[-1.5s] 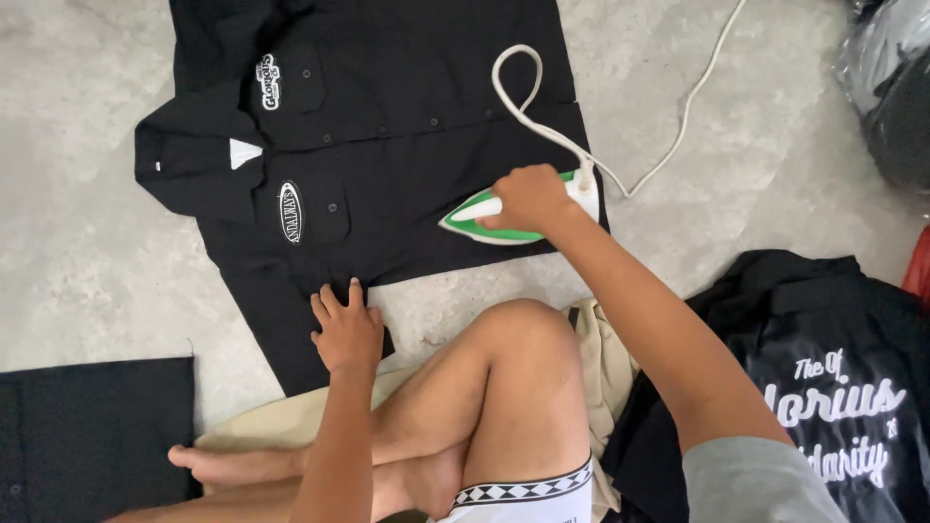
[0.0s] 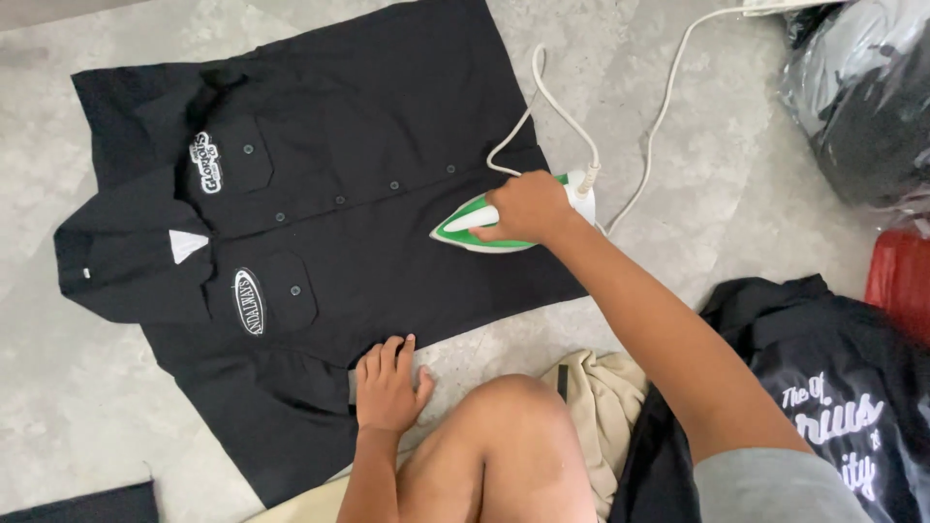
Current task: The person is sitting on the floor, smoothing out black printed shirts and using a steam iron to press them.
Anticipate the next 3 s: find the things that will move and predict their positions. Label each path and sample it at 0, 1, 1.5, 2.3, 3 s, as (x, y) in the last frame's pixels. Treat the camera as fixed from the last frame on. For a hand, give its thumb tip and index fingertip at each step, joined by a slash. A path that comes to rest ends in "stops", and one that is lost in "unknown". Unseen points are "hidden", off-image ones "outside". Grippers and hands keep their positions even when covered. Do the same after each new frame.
green and white steam iron: (509, 218) (542, 261) (466, 298) (241, 281) (171, 287)
left hand: (423, 371)/(410, 338) (425, 371)/(408, 337) (303, 400)/(269, 367) (286, 416)/(252, 383) (268, 418)/(249, 383)
right hand: (472, 232)/(503, 211) (503, 268)/(537, 247) (427, 314)/(462, 278) (204, 307)/(245, 260) (125, 310)/(167, 265)

